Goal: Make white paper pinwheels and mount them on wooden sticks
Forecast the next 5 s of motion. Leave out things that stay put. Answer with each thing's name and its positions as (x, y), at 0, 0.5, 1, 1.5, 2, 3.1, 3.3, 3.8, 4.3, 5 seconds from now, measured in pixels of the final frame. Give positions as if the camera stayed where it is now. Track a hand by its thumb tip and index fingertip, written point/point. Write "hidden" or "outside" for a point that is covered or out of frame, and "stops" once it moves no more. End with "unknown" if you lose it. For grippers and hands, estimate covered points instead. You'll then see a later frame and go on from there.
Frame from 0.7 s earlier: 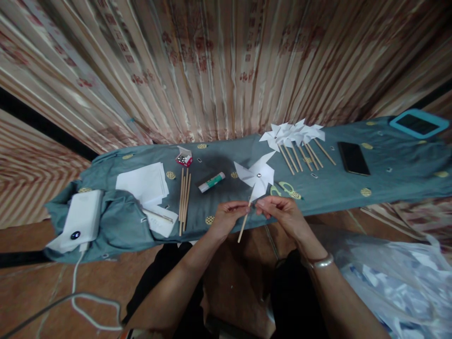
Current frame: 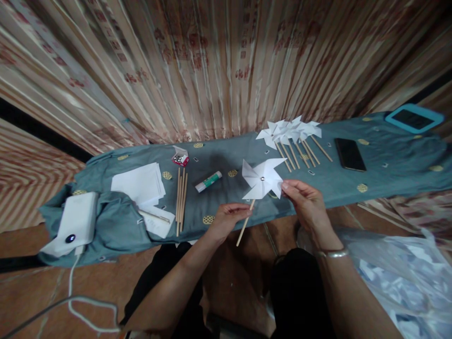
white paper pinwheel on a wooden stick: (261, 181) (259, 179) (258, 178) (259, 177) (254, 175) (255, 177) (256, 177) (256, 178) (256, 179) (253, 176)
right hand: (281, 185)/(282, 184) (272, 190)/(275, 183) (267, 192)/(269, 191) (256, 195)/(259, 204) (286, 184)/(284, 189) (264, 190)/(269, 200) (259, 192)/(267, 204) (252, 194)/(263, 208) (275, 183)/(275, 182) (266, 187)/(268, 193)

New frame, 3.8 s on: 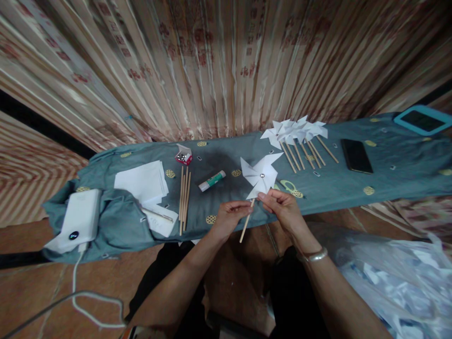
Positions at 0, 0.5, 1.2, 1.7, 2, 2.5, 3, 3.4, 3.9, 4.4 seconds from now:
right hand: (258, 195)/(268, 209) (281, 183)/(280, 183) (272, 188)/(274, 194) (266, 192)/(268, 201) (261, 193)/(268, 205) (256, 197)/(256, 204) (291, 181)/(287, 189) (286, 183)/(286, 188) (280, 186)/(281, 192) (269, 191)/(273, 198)

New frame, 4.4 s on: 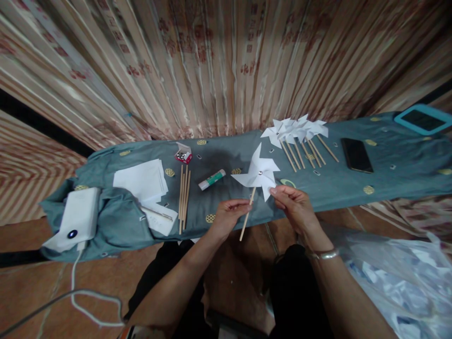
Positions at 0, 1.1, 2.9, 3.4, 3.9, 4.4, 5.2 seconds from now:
white paper pinwheel on a wooden stick: (259, 175) (261, 175) (277, 133) stops
left hand: (256, 207)/(252, 203) (259, 206)/(254, 202) (241, 199)/(242, 195) (240, 204)/(239, 199) (214, 236)/(222, 251) unknown
right hand: (270, 190)/(274, 197) (255, 195)/(259, 205) (279, 160)/(283, 164) (248, 180)/(247, 173) (231, 188)/(232, 175) stops

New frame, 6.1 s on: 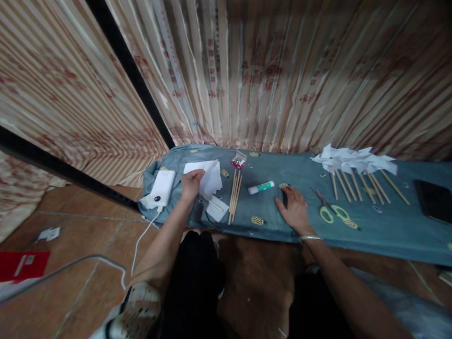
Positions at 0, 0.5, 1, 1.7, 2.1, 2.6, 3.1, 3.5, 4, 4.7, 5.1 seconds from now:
square sheet of white paper: (205, 176) (298, 205) (302, 206) (291, 203) (290, 203) (289, 203) (293, 203) (294, 206) stops
left hand: (204, 171)/(206, 172) (301, 218)/(303, 220) (291, 218)/(294, 209) (292, 230)/(301, 220) (292, 235)/(298, 219) unknown
right hand: (276, 197)/(280, 189) (312, 218)/(316, 198) (310, 216)/(307, 217) (299, 204)/(297, 207) (297, 204)/(296, 206) (297, 204)/(295, 206) (297, 209)/(301, 198) (313, 212)/(322, 200) (318, 212)/(323, 201) (296, 208)/(295, 201) (301, 206)/(297, 205)

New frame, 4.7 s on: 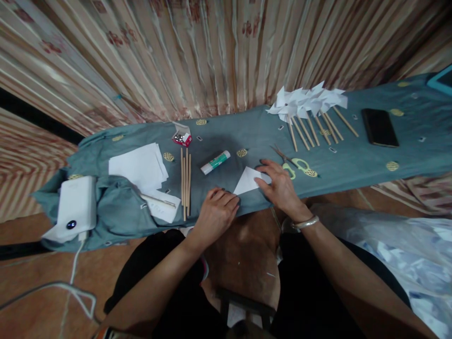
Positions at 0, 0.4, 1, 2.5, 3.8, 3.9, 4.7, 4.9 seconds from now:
square sheet of white paper: (249, 181) (248, 181) (249, 181) (256, 187) stops
left hand: (238, 205)/(240, 202) (239, 204)/(240, 202) (242, 182)/(241, 170) (246, 190)/(247, 178) (256, 208)/(261, 192) (256, 208)/(261, 192) (252, 212)/(259, 193) (243, 213)/(250, 194)
right hand: (256, 178)/(255, 170) (260, 174)/(256, 174) (262, 181)/(257, 181) (269, 186)/(269, 180) (266, 184)/(267, 179) (266, 184)/(267, 179) (264, 190)/(268, 177) (262, 191)/(267, 178)

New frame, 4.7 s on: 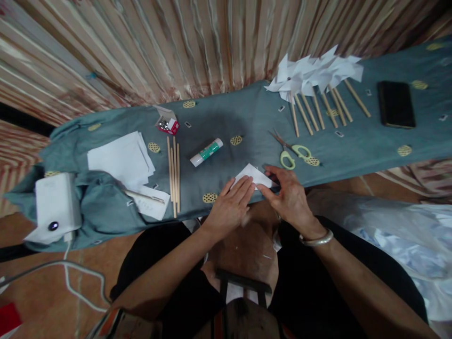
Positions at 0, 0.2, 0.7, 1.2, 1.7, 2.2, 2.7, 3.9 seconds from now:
square sheet of white paper: (251, 176) (252, 178) (250, 180) (250, 181) (250, 182) (247, 182) (242, 178) (298, 176)
scissors with light green handles: (290, 150) (290, 150) (290, 150) (290, 150) (290, 150) (290, 150) (286, 151) (336, 161)
left hand: (247, 205)/(254, 186) (237, 206)/(245, 187) (226, 207)/(233, 190) (221, 208)/(228, 193) (224, 208)/(228, 193) (234, 189)/(234, 185) (230, 181)/(227, 173) (300, 183)/(275, 163)
right hand: (259, 183)/(264, 168) (257, 185)/(263, 168) (263, 185)/(266, 169) (281, 186)/(271, 173) (264, 184)/(264, 181) (273, 194)/(264, 190) (290, 159)/(291, 148) (324, 183)/(320, 156)

